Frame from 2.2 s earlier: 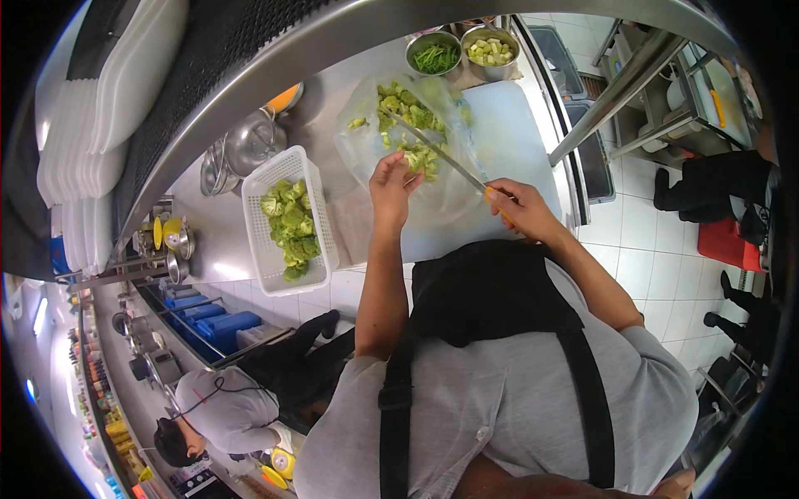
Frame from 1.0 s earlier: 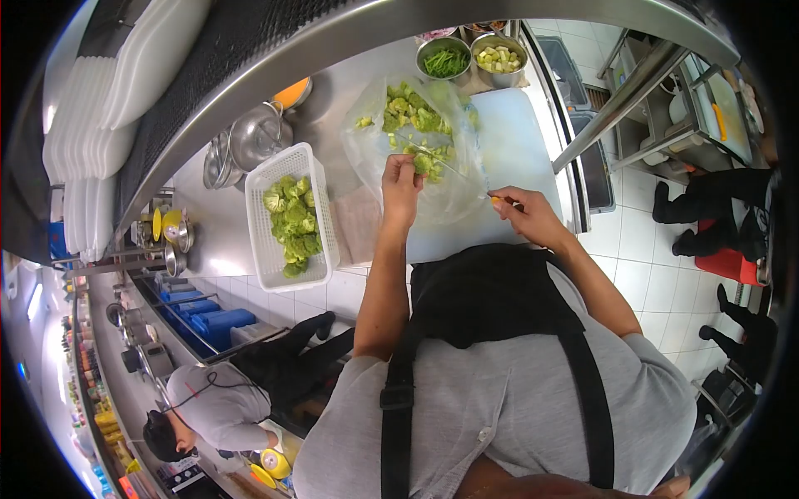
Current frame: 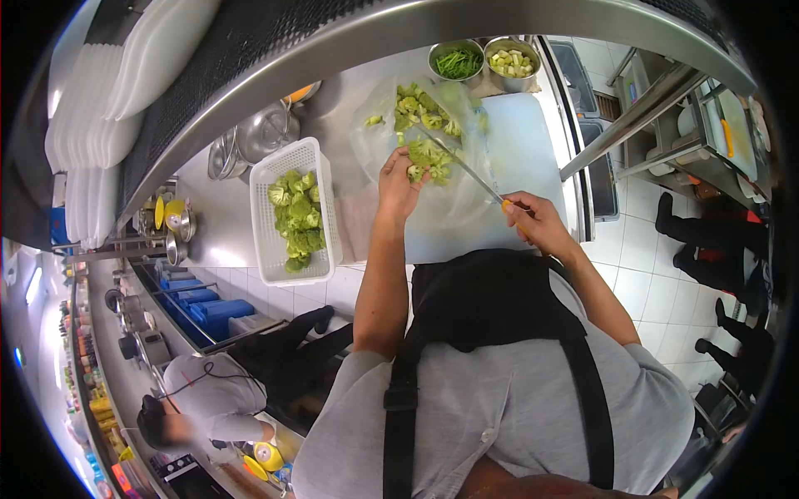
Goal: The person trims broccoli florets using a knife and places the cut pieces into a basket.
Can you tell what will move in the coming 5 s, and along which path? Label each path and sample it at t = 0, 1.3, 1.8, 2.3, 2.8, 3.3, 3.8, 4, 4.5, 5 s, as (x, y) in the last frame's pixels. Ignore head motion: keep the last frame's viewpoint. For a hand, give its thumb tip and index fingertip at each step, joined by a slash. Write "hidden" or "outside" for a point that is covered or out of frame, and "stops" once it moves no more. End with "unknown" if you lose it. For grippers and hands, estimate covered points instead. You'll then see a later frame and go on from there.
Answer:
knife with orange handle: (476, 177) (467, 191) (469, 181) (469, 189) (462, 165) (458, 194) (463, 165) (458, 182) (470, 173) (458, 162)
broccoli floret: (417, 170) (388, 174) (401, 178) (399, 177) (430, 191) (409, 190) (409, 184) (401, 181) (416, 187) (432, 208)
left hand: (410, 155)/(416, 149) (400, 164)/(394, 160) (421, 170)/(412, 167) (411, 164)/(405, 163) (444, 184)/(440, 180) (401, 171)/(400, 171) (423, 180)/(417, 171) (418, 177)/(411, 167) (427, 179)/(422, 171) (426, 188)/(437, 179)
right hand: (509, 207)/(502, 204) (515, 230)/(510, 214) (511, 221)/(507, 207) (514, 228)/(510, 216) (498, 206)/(496, 195) (505, 229)/(499, 214) (505, 207)/(499, 195) (506, 221)/(499, 209) (502, 207)/(496, 198) (497, 200)/(493, 189)

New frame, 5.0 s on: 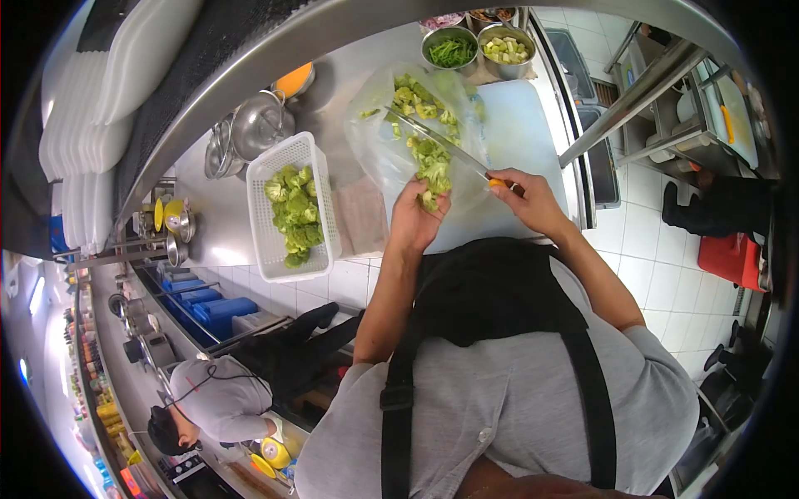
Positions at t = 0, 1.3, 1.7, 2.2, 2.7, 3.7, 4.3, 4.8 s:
knife with orange handle: (454, 151) (466, 168) (467, 162) (472, 158) (471, 153) (459, 161) (473, 155) (484, 152)
broccoli floret: hidden hidden hidden hidden hidden (425, 154) (402, 151) (405, 121)
left hand: (422, 178)/(433, 169) (545, 363)/(546, 356) (481, 276)/(512, 277) (395, 116)/(376, 115) (392, 124)/(383, 118) (426, 159)/(415, 147) (392, 146)/(393, 131) (418, 117)/(410, 109)

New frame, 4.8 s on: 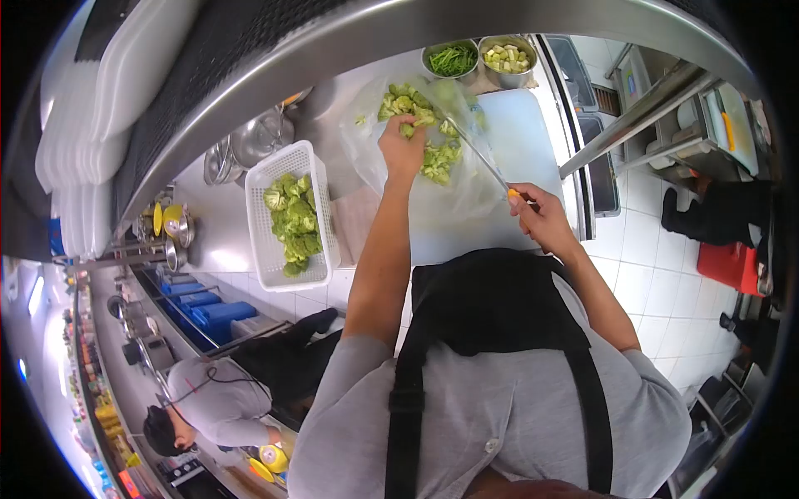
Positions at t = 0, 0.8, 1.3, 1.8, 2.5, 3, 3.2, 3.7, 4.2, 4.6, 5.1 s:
knife with orange handle: (487, 163) (485, 162) (489, 164) (486, 162) (478, 177) (467, 172) (461, 168) (446, 166) (440, 170) (459, 170) (445, 152)
broccoli floret: hidden hidden (381, 120) (385, 131) (391, 147) (408, 162) (395, 185) (412, 206) (418, 218) hidden hidden
left hand: (421, 127)/(413, 118) (401, 112)/(394, 95) (388, 116)/(386, 111) (393, 114)/(387, 97) (410, 140)/(402, 141) (421, 152)/(414, 151) (399, 168)/(397, 151) (421, 204)/(422, 188) (434, 218)/(431, 203) (333, 207)/(328, 204) (422, 180)/(457, 177)
right hand: (512, 200)/(507, 190) (513, 198)/(507, 190) (516, 201)/(510, 191) (513, 201)/(508, 190) (506, 207)/(498, 197) (493, 198)/(488, 191) (488, 192)/(483, 186) (473, 211)/(472, 192) (472, 219)/(467, 193) (486, 215)/(481, 191) (478, 206)/(472, 179)

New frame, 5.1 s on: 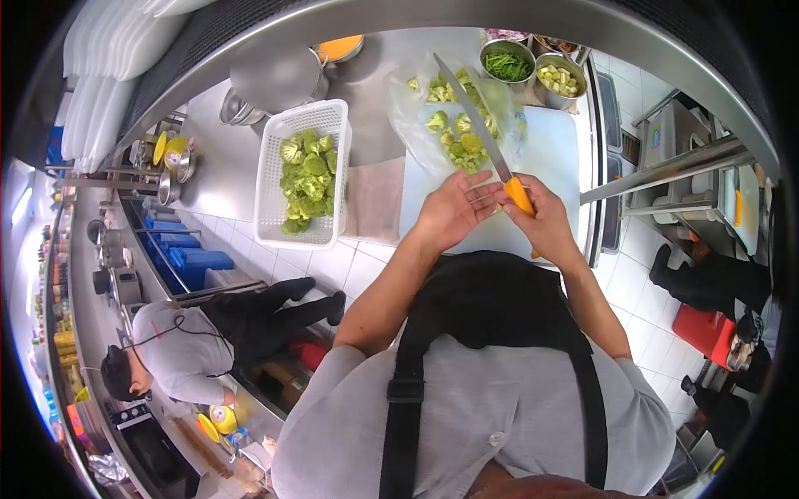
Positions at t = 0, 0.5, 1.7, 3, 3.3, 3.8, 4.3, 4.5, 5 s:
knife with orange handle: (489, 147) (522, 148) (505, 178) (505, 183) (499, 178) (486, 161) (505, 172) (502, 179) (503, 184)
broccoli floret: (437, 121) (437, 121) (447, 123) (437, 121) (437, 124) (451, 151) (453, 147) (447, 143) (435, 138)
left hand: (457, 168)/(491, 175) (459, 136)/(468, 134) (453, 132)/(441, 122) (445, 133)/(433, 116) (443, 137)/(429, 124) (466, 159)/(452, 144) (445, 148)/(449, 135) (437, 140)/(442, 138) (428, 133)/(441, 135)
right hand: (507, 207)/(508, 180) (539, 211)/(541, 186) (540, 228)/(535, 212) (541, 233)/(536, 216) (537, 228)/(531, 213) (519, 206)/(514, 194) (528, 203)/(519, 195) (529, 216)/(521, 204) (535, 226)/(528, 212)

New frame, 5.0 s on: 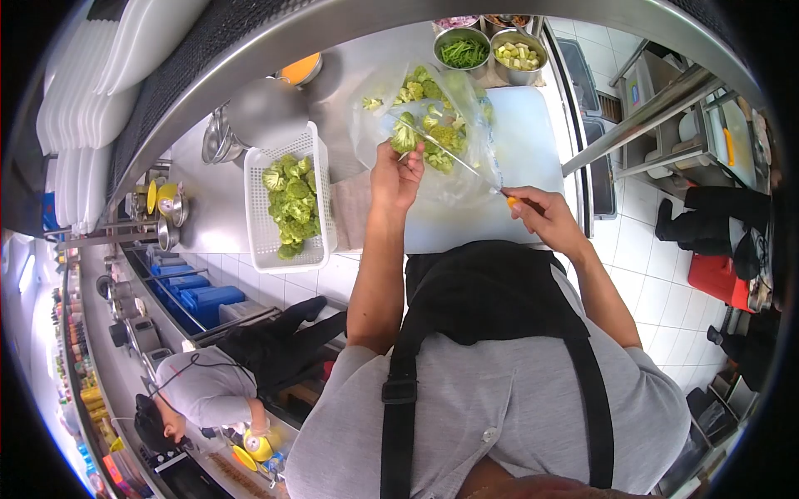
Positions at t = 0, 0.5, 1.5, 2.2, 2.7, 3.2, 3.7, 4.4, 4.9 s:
knife with orange handle: (474, 172) (469, 168) (471, 165) (468, 160) (495, 153) (482, 151) (477, 150) (475, 169) (472, 174)
broccoli floret: (403, 140) (401, 139) (414, 158) hidden hidden hidden hidden hidden hidden
broccoli floret: hidden hidden hidden hidden hidden hidden (393, 110) (437, 157) (433, 157)
left hand: (393, 137)/(407, 136) (391, 136)/(401, 136) (395, 161)/(418, 133) (310, 164)/(326, 145) (371, 95)/(359, 81) (391, 106)/(387, 99) (395, 111)/(387, 106) (432, 161)/(431, 149) (435, 161)/(426, 152)
right hand: (514, 208)/(505, 195) (517, 211)/(508, 196) (501, 193)/(494, 185) (501, 189)/(495, 182) (512, 179)/(505, 170) (509, 186)/(503, 178) (507, 186)/(500, 179) (509, 199)/(500, 194) (506, 202)/(498, 200)

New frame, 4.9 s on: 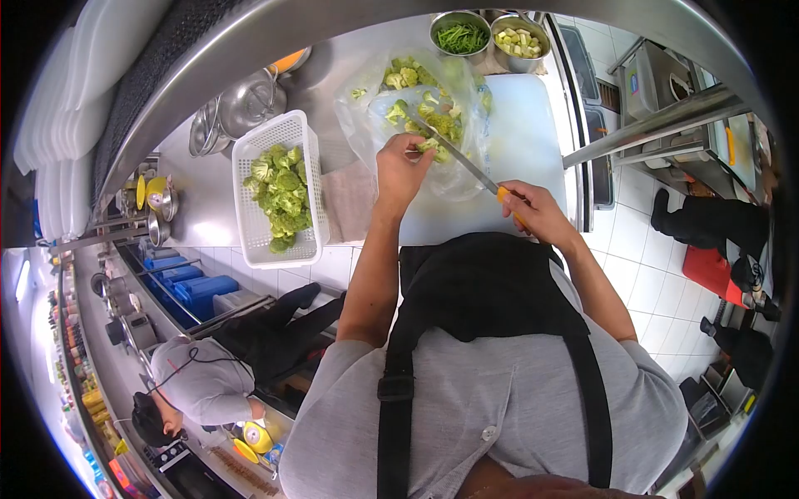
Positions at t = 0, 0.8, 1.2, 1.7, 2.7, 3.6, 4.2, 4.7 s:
knife with orange handle: (471, 166) (479, 153) (479, 150) (482, 145) (461, 165) (478, 153) (474, 158) (467, 170)
broccoli floret: (429, 147) (385, 132) hidden hidden hidden hidden hidden hidden
broccoli floret: hidden hidden (402, 78) (400, 91) (412, 142) hidden hidden hidden
broccoli floret: hidden hidden hidden hidden (405, 80) (403, 74) (394, 117) (405, 127)
left hand: (431, 151)/(422, 141) (380, 114)/(386, 113) (396, 84)/(394, 75) (398, 102)/(391, 100) (417, 143)/(407, 145) (406, 87)/(403, 72) (376, 123)/(379, 112) (392, 128)/(400, 124)
right hand: (506, 196)/(498, 193) (503, 172)/(493, 173) (507, 176)/(497, 178) (508, 173)/(497, 172) (490, 190)/(484, 189) (506, 188)/(496, 185) (504, 188)/(494, 186) (499, 200)/(490, 196)

